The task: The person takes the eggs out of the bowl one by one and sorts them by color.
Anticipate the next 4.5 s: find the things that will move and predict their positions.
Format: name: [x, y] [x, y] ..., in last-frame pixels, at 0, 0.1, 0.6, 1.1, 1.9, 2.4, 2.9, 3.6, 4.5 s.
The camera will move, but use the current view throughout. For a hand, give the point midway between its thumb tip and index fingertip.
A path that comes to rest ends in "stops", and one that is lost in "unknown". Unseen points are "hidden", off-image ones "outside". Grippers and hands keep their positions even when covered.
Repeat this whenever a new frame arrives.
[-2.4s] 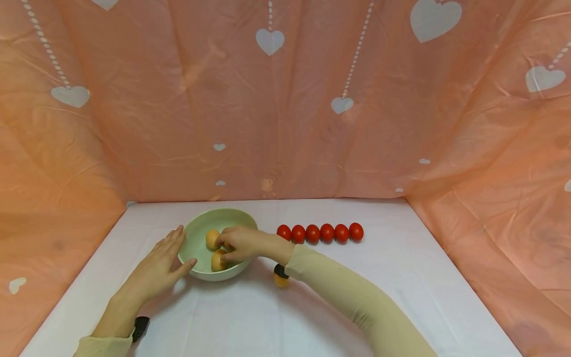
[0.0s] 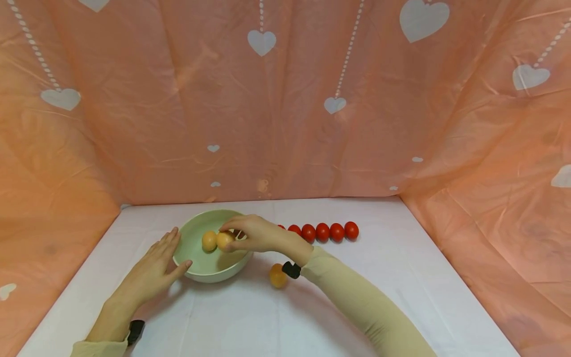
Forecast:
tan egg: [225, 241] [227, 240] [246, 236] [269, 242] [293, 258] [294, 269] stops
right hand: [219, 241] [222, 239] [241, 236] [264, 242] [288, 257] [289, 269] [290, 274] [289, 274] [286, 252]

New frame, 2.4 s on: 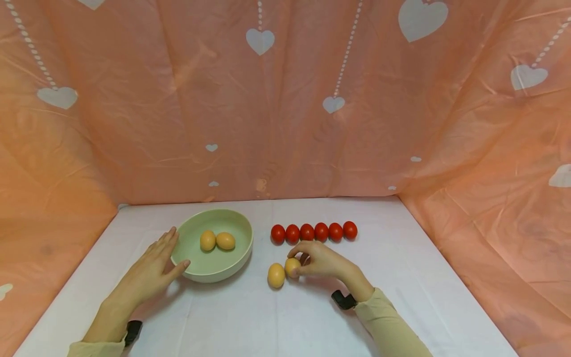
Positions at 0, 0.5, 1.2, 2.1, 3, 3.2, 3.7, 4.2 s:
right hand: [287, 268] [288, 274] [288, 273] [284, 251] [252, 232] [244, 231] [227, 234] [218, 238]

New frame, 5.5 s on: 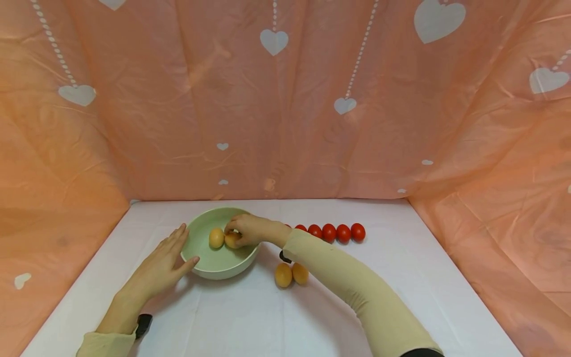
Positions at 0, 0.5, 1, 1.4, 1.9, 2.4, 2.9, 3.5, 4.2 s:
tan egg: [233, 239] [236, 236] [244, 228] [255, 225] [279, 226] [306, 235] [315, 249] [319, 266] [318, 271]
right hand: [227, 240] [230, 236] [238, 228] [249, 224] [273, 226] [299, 234] [310, 247] [312, 264] [310, 270]

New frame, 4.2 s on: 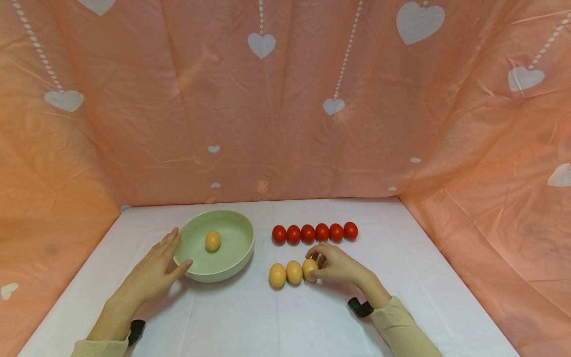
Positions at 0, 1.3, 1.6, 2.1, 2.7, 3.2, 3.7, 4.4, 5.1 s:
right hand: [303, 270] [286, 243] [266, 233] [235, 227] [214, 232] [209, 233] [205, 240] [206, 245] [206, 238]

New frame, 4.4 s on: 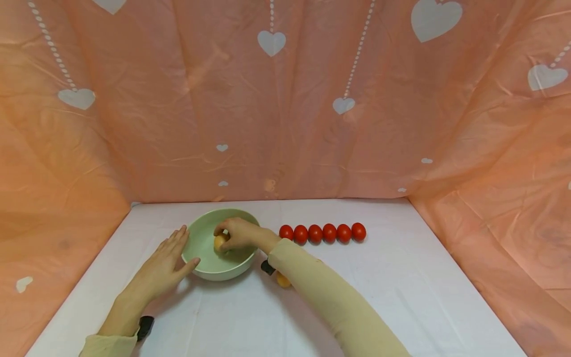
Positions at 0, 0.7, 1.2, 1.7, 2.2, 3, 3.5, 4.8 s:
tan egg: [220, 244] [220, 237] [226, 232] [245, 230] [270, 232] [305, 238] [321, 243] [335, 269]
right hand: [213, 243] [213, 237] [219, 232] [239, 230] [264, 231] [301, 238] [315, 243] [330, 268]

